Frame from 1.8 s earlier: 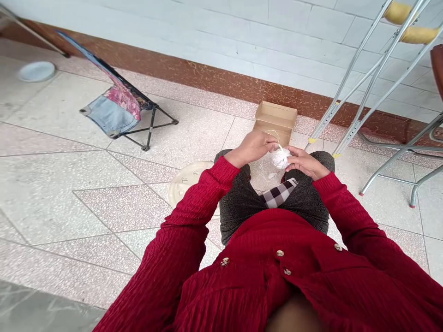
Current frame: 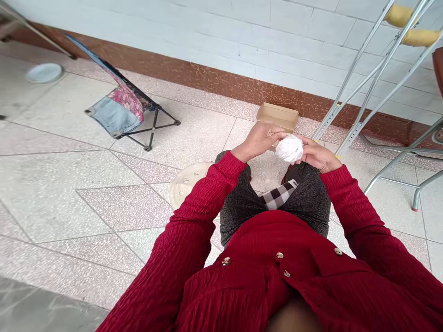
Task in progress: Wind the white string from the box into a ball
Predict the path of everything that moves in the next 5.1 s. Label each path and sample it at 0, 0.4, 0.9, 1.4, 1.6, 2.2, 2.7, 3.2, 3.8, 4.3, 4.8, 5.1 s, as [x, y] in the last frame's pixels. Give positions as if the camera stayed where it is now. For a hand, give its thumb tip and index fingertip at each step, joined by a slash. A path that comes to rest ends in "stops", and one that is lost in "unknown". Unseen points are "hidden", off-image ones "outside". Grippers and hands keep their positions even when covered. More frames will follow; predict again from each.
ball of white string: [290, 148] [297, 122] [285, 149] [296, 132] [288, 148] [286, 148] [292, 140] [292, 141] [287, 147] [299, 128] [282, 158] [285, 151]
left hand: [286, 134]/[282, 142] [288, 157]/[280, 167] [278, 139]/[277, 146] [286, 162]/[279, 172] [285, 151]/[278, 161] [278, 141]/[276, 149] [282, 157]/[278, 166] [282, 149]/[278, 155] [280, 151]/[276, 158] [285, 148]/[282, 157] [280, 146]/[273, 153] [277, 145]/[275, 154]
right hand: [294, 151]/[286, 140] [294, 127]/[299, 114] [290, 154]/[282, 139] [290, 140]/[296, 126] [286, 153]/[288, 143] [292, 156]/[287, 139] [287, 146]/[294, 134] [297, 147]/[290, 132] [286, 153]/[289, 140] [301, 135]/[299, 120] [287, 162]/[283, 152] [292, 159]/[286, 138]

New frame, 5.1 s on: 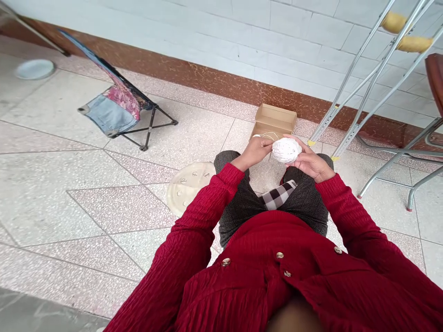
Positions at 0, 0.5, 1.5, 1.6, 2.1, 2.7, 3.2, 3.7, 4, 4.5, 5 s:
ball of white string: [286, 150] [289, 145] [294, 136] [288, 146] [291, 148] [280, 164] [299, 138] [282, 162] [287, 158] [286, 156] [296, 136]
left hand: [277, 145]/[275, 154] [285, 163]/[279, 172] [283, 166]/[278, 175] [282, 158]/[278, 166] [280, 151]/[277, 159] [282, 148]/[277, 155] [288, 161]/[283, 170] [282, 150]/[277, 157] [279, 145]/[277, 153] [271, 154]/[273, 158] [284, 167]/[280, 175]

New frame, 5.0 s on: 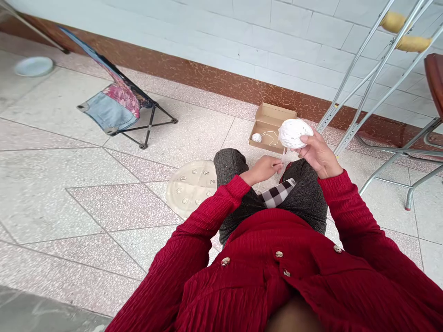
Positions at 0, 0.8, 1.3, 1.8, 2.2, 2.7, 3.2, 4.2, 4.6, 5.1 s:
ball of white string: [295, 134] [283, 157] [297, 150] [281, 170] [296, 145] [306, 124] [283, 161] [284, 162] [283, 170] [281, 168]
white string end: [284, 155] hidden hidden [279, 155] [277, 163] [279, 150] [274, 153] [276, 154] [277, 158] [277, 163]
left hand: [283, 165]/[279, 174] [281, 153]/[278, 159] [278, 161]/[277, 169] [277, 153]/[276, 158] [283, 154]/[283, 159] [278, 159]/[278, 164] [276, 156]/[275, 163] [275, 154]/[275, 161] [278, 160]/[281, 164] [270, 175]/[272, 181]
right hand: [296, 138]/[294, 127] [282, 161]/[281, 150] [304, 151]/[297, 139] [286, 170]/[281, 162] [308, 145]/[297, 134] [316, 125]/[311, 116] [285, 164]/[286, 153] [285, 163]/[286, 156] [289, 164]/[282, 164] [288, 163]/[281, 162]

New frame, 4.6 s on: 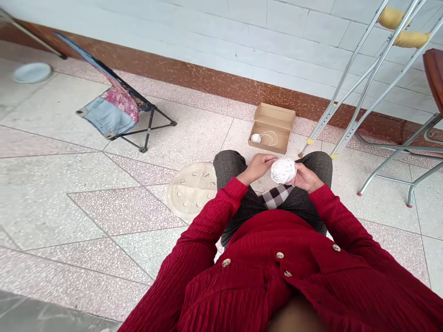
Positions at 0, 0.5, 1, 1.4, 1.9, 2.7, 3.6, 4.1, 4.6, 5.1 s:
ball of white string: [283, 171] [281, 168] [281, 146] [266, 137] stops
white string end: [277, 159] [277, 163] [278, 166] [279, 157] [275, 149] [283, 162] [282, 165] [287, 161] [290, 160] [285, 164]
left hand: [278, 160]/[281, 165] [270, 176]/[273, 181] [280, 155]/[280, 160] [279, 145]/[279, 146] [281, 146]/[280, 150] [280, 147]/[281, 150] [277, 149]/[277, 155] [280, 160]/[284, 155] unknown
right hand: [289, 165]/[282, 165] [288, 164]/[281, 162] [288, 138]/[279, 144] [281, 131]/[278, 135] [273, 149]/[276, 149] [288, 158]/[284, 161] [284, 170]/[280, 173] [288, 164]/[283, 165] [289, 161]/[284, 155] [285, 168]/[281, 170]

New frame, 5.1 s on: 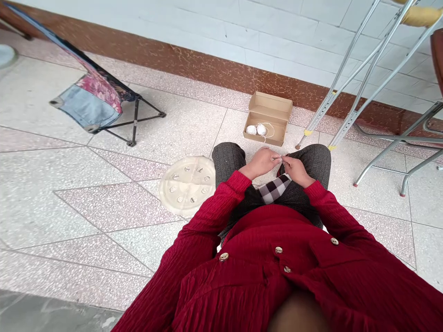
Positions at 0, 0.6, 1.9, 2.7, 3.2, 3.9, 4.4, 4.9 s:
white string end: [282, 158] [287, 151] [288, 152] [276, 175] [278, 171] [275, 175] [274, 178] [277, 174]
left hand: [281, 159]/[279, 165] [282, 163]/[277, 173] [281, 169]/[277, 177] [275, 163]/[273, 170] [276, 165]/[272, 173] [273, 161]/[271, 169] stops
right hand: [281, 162]/[277, 164] [286, 153]/[280, 148] [287, 171]/[283, 146] [279, 190]/[268, 173] [279, 188]/[272, 167] [281, 192]/[268, 173] [279, 195]/[267, 176] [282, 192]/[271, 174]

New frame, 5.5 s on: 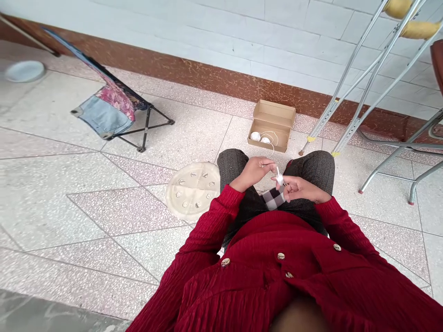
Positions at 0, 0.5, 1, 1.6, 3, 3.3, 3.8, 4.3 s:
white string end: [280, 179] [280, 182] [284, 177] [280, 174] [282, 172] [288, 165] [284, 175] [288, 159]
left hand: [277, 166]/[275, 174] [280, 171]/[277, 179] [282, 173]/[278, 182] [279, 168]/[277, 173] [278, 170]/[274, 178] [283, 172]/[280, 181] [280, 167]/[277, 175] [282, 178]/[278, 188]
right hand: [285, 198]/[273, 179] [285, 199]/[273, 181] [287, 197]/[278, 176] [283, 192]/[275, 177] [284, 191]/[276, 173] [290, 186]/[280, 164] [288, 192]/[278, 178] [284, 181]/[281, 157]

